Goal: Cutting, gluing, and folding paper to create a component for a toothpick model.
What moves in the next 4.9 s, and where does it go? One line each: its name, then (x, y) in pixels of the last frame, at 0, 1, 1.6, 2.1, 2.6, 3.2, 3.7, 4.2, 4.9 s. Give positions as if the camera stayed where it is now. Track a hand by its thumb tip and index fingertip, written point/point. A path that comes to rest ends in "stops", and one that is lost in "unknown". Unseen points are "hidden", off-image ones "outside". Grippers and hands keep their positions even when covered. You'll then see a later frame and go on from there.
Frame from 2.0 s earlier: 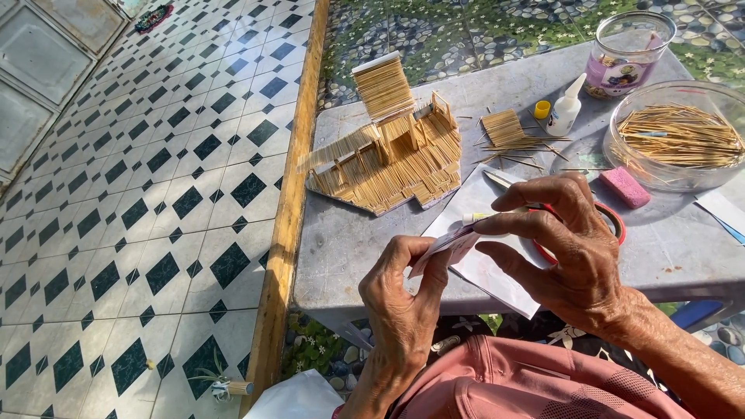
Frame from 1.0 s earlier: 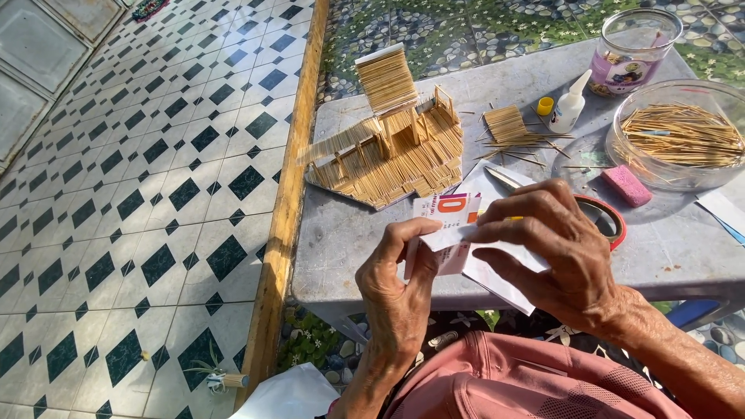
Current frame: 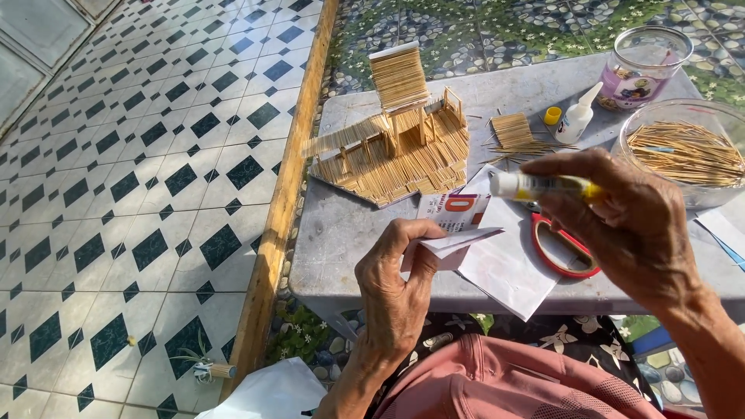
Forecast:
yellow and white glue stick: (547, 187) (473, 238) (468, 246) (466, 247) (468, 244) (473, 240) (479, 233) (485, 230) (487, 224)
left hand: (435, 236)/(436, 236) (446, 244)/(439, 226) (453, 250)/(437, 228) (447, 246)/(437, 229) (442, 239)/(439, 233) (435, 241)/(429, 237) (436, 249)/(428, 244) (444, 247)/(431, 246) (444, 247)/(427, 246)
right hand: (544, 196)/(533, 169) (508, 263)/(479, 230) (499, 275)/(474, 246) (498, 276)/(465, 250) (495, 272)/(462, 245) (499, 270)/(469, 243) (505, 258)/(474, 232) (515, 251)/(476, 228) (528, 248)/(480, 223)

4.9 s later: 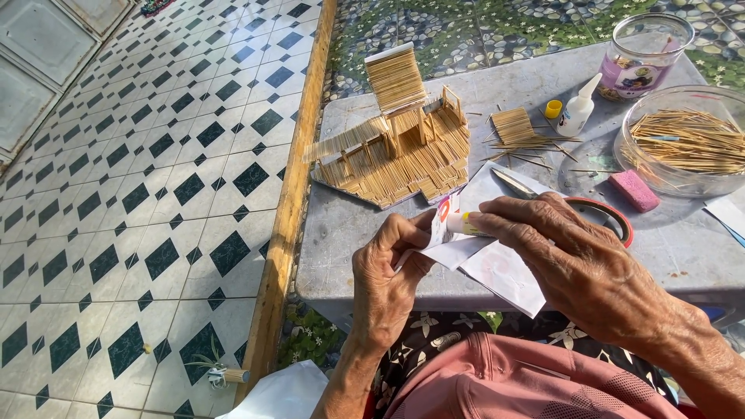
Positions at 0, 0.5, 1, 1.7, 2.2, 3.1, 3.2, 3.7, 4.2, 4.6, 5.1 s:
folded printed calendar paper: (448, 235) (444, 231) (429, 233) (466, 253) (468, 280) (467, 262) (470, 252) (468, 237) (465, 236) (469, 241) (471, 243)
left hand: (443, 249)/(427, 247) (427, 248)/(415, 245) (425, 229)/(410, 229) (458, 239)/(448, 244) (459, 243)/(449, 253) (434, 245)/(446, 245) (419, 243)/(447, 223) (445, 244)/(440, 244) (464, 248)/(444, 243) (457, 247)/(450, 248) (443, 254)/(450, 248)
right hand: (527, 247)/(478, 223) (514, 221)/(479, 207) (485, 227)/(480, 216) (479, 231)/(483, 235) (469, 247)/(473, 249) (481, 247)/(491, 253) (493, 235)/(494, 237) (487, 247)/(489, 213) (491, 251)/(502, 207) (502, 248)/(511, 235) (497, 250)/(509, 235)

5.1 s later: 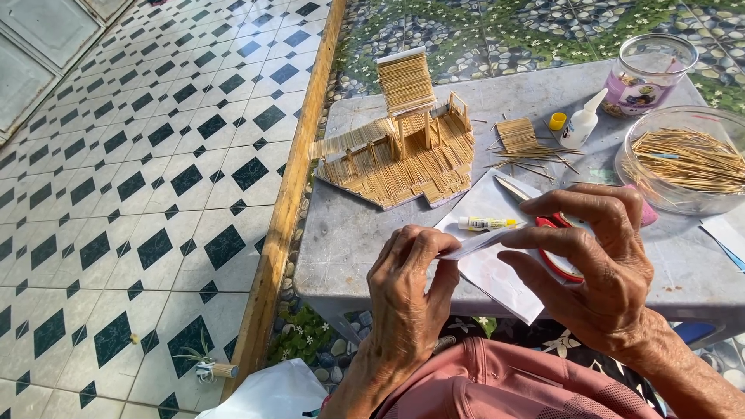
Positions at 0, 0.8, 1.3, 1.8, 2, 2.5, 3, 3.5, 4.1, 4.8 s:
folded printed calendar paper: (475, 243) (471, 237) (475, 238) (478, 235) (480, 236) (483, 235) (474, 235) (476, 234) (451, 230) (452, 235)
yellow and white glue stick: (488, 223) (488, 223) (488, 223) (488, 223) (488, 223) (488, 223) (488, 223) (488, 223) (491, 223) (514, 227)
left hand: (446, 253)/(455, 247) (464, 254)/(454, 219) (464, 254)/(460, 221) (457, 251)/(464, 223) (461, 253)/(466, 225) (461, 251)/(469, 230) (467, 253)/(450, 217) (463, 253)/(469, 227) (430, 242)/(434, 242) (445, 252)/(446, 252)
right hand: (500, 251)/(514, 236) (504, 246)/(519, 210) (500, 247)/(502, 215) (504, 240)/(515, 204) (502, 240)/(510, 208) (498, 242)/(514, 200) (505, 241)/(505, 199) (506, 234)/(511, 236) (502, 230)/(495, 218) (521, 246)/(523, 211)

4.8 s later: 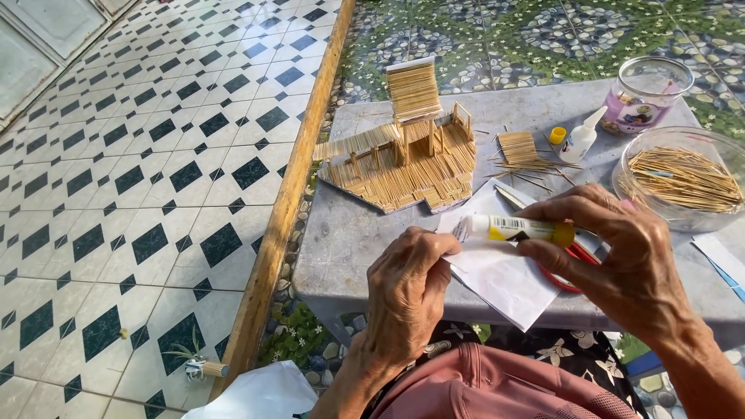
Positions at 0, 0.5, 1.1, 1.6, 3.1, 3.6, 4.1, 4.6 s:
yellow and white glue stick: (519, 230) (503, 244) (494, 255) (490, 257) (486, 253) (490, 252) (493, 245) (491, 245)
left hand: (450, 254)/(452, 252) (445, 248)/(426, 209) (440, 252)/(440, 259) (446, 254)/(443, 259) (447, 246)/(449, 218) (440, 246)/(447, 222) (439, 242)/(450, 216) (436, 246)/(443, 213)
right hand: (524, 251)/(526, 217) (494, 256)/(513, 227) (504, 272)/(504, 237) (500, 273)/(500, 239) (490, 267)/(490, 237) (495, 264)/(493, 235) (498, 262)/(499, 229) (496, 260)/(494, 228)

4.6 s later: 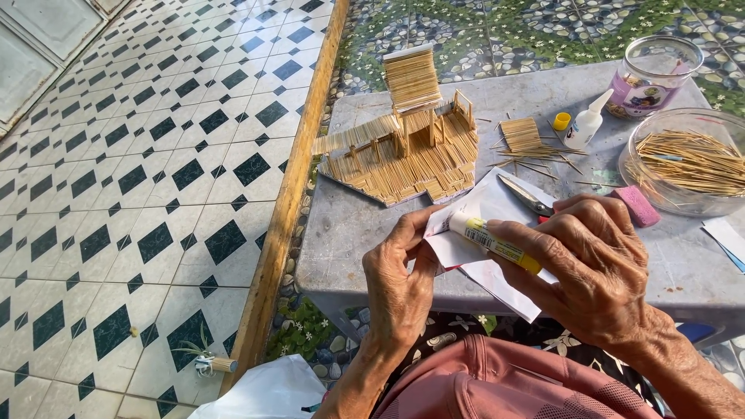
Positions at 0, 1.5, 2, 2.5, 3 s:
folded printed calendar paper: (454, 236) (444, 237) (443, 237) (416, 217) (440, 224)
yellow and white glue stick: (495, 242) (498, 234) (497, 231) (569, 157) (593, 144)
left hand: (438, 243)/(445, 209) (437, 237)/(441, 210) (431, 231)/(439, 211) (406, 222)/(402, 204) (432, 232)/(422, 207)
right hand: (500, 257)/(498, 224) (500, 247)/(501, 216) (500, 239)/(500, 214) (574, 168)/(569, 146) (592, 160)/(577, 147)

